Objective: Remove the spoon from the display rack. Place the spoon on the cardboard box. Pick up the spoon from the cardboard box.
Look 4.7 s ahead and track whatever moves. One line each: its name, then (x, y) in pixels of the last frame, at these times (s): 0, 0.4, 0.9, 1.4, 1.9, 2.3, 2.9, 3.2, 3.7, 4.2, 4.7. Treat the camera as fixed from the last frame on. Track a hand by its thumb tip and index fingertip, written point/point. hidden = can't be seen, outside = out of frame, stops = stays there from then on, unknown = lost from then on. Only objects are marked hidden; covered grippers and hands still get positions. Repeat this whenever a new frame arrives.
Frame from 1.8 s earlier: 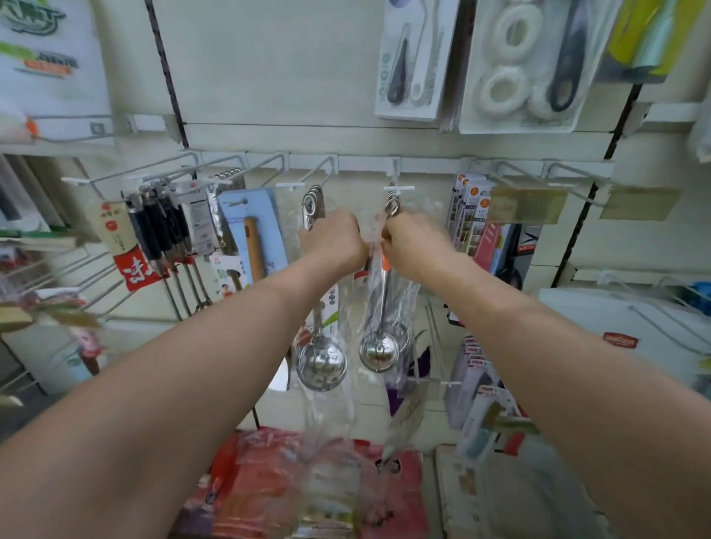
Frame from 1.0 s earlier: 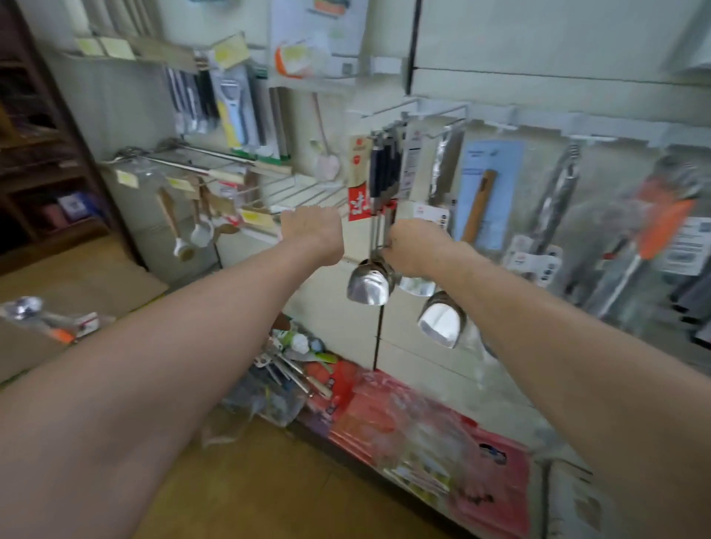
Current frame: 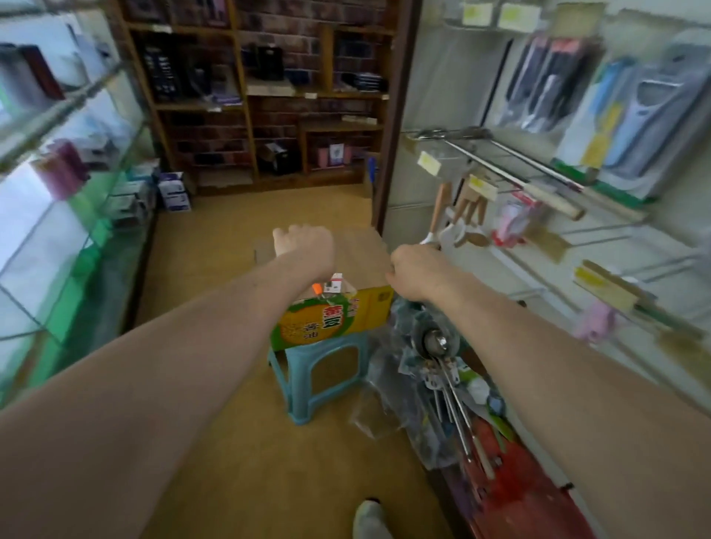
orange-handled steel ladle in plastic wrap: (317, 286) (317, 286) (317, 286) (317, 286) (312, 253) (320, 244) (394, 287) (492, 316) outside hidden hidden
left hand: (321, 259)/(315, 251) (286, 252)/(284, 246) (284, 278)/(284, 274) (286, 291)/(286, 286) (290, 275)/(289, 271) (299, 253)/(298, 246) (356, 230)/(360, 223) (451, 245)/(449, 235) outside unknown
right hand: (394, 270)/(397, 277) (340, 261)/(336, 260) (332, 284)/(321, 287) (326, 300)/(313, 288) (328, 268)/(320, 266) (340, 241)/(331, 241) (411, 253)/(413, 263) (518, 276)/(510, 274) outside unknown

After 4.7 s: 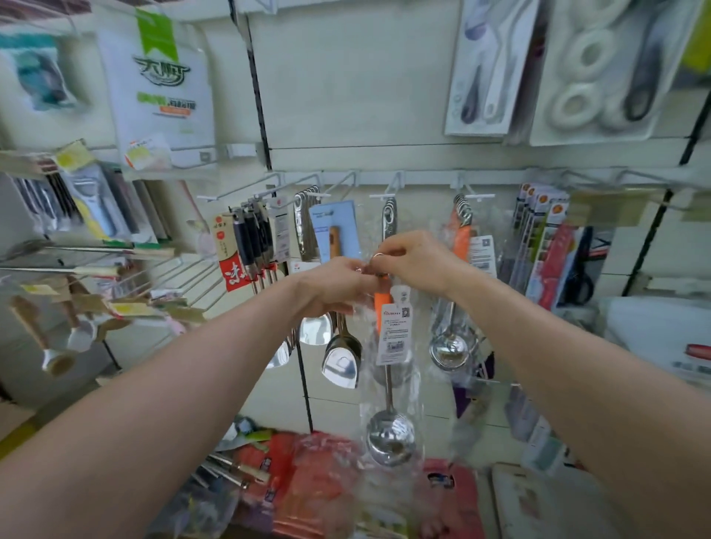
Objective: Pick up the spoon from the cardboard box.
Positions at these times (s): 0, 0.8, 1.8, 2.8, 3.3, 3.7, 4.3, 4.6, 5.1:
orange-handled steel ladle in plastic wrap: (387, 369) (436, 346) (461, 308) (460, 281) (459, 271) (454, 280) (453, 285) (454, 288) (460, 274)
bunch of orange-handled ladles: (455, 306) (455, 306) (455, 306) (455, 306) (455, 306) (455, 306) (454, 250) (455, 252) (461, 242)
left hand: (388, 290)/(386, 292) (464, 263)/(462, 264) (473, 217)/(472, 234) unknown
right hand: (371, 260)/(370, 269) (450, 241)/(452, 255) (478, 207)/(470, 211) unknown

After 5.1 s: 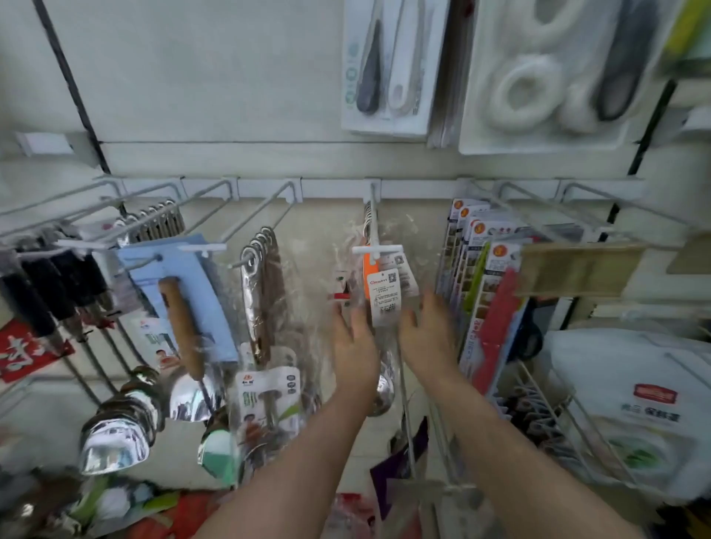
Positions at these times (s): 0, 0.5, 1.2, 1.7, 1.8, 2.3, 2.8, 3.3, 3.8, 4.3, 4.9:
orange-handled steel ladle in plastic wrap: (375, 328) (372, 333) (371, 313) stops
bunch of orange-handled ladles: (363, 306) (365, 323) (352, 294) stops
bunch of all-steel ladles: (264, 372) (264, 372) (264, 372) (279, 382) (281, 375) (294, 335) stops
wooden-handled spatulas with blue cards: (196, 367) (196, 367) (196, 367) (196, 367) (196, 367) (196, 367) (196, 367) (196, 367) (197, 376) (205, 346) (216, 312)
left hand: (358, 302)/(359, 301) (352, 263)/(377, 271) (321, 312)/(332, 322) (265, 321)/(255, 303) (265, 322)/(264, 316) (286, 278)/(288, 270) (286, 279)/(284, 269) (279, 283)/(275, 279) (192, 313)/(170, 327) (210, 280)/(201, 293) (224, 264)/(228, 251)
right hand: (406, 303)/(410, 290) (390, 271)/(381, 279) (327, 297)/(325, 314) (237, 269)/(270, 261) (243, 260)/(272, 259) (260, 233)/(277, 244) (274, 239)/(290, 241) (283, 267)/(290, 280) (171, 290)/(200, 307) (179, 236)/(205, 248) (208, 234)/(216, 260)

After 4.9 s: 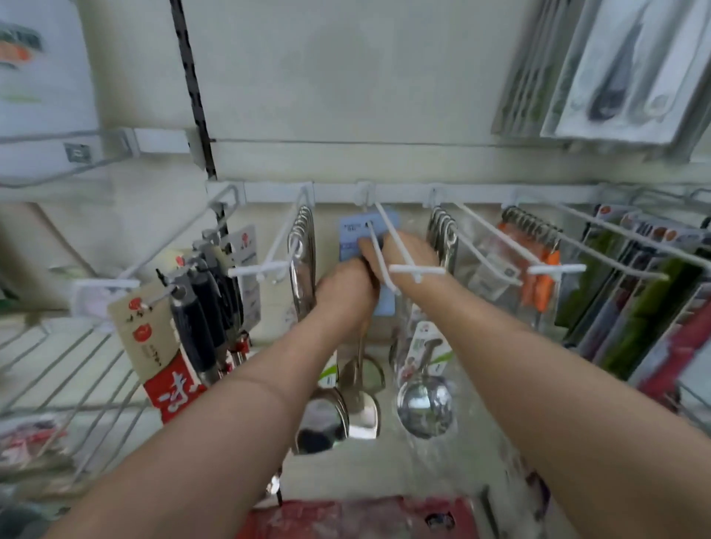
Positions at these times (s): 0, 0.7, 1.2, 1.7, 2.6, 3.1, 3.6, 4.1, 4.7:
bunch of all-steel ladles: (429, 339) (429, 339) (438, 333) (437, 326) stops
bunch of all-steel spatulas: (307, 311) (307, 311) (307, 311) (307, 311) (302, 340) (293, 369) (285, 525) stops
bunch of black-handled spatulas: (217, 356) (217, 356) (217, 356) (217, 356) (217, 356) (217, 356) (230, 395) (226, 382) (234, 367)
left hand: (372, 276)/(363, 261) (380, 290)/(371, 300) (436, 293)/(430, 298) (382, 312)/(368, 341) (298, 292)/(298, 285) (307, 297)/(295, 306) (256, 340)/(244, 360) (201, 348)/(179, 335) (204, 324)/(207, 327)
right hand: (373, 245)/(384, 273) (382, 264)/(387, 276) (441, 269)/(450, 279) (400, 286)/(420, 305) (301, 252)/(309, 251) (292, 261)/(310, 269) (247, 315)/(260, 319) (175, 300)/(207, 301) (189, 272)/(208, 276)

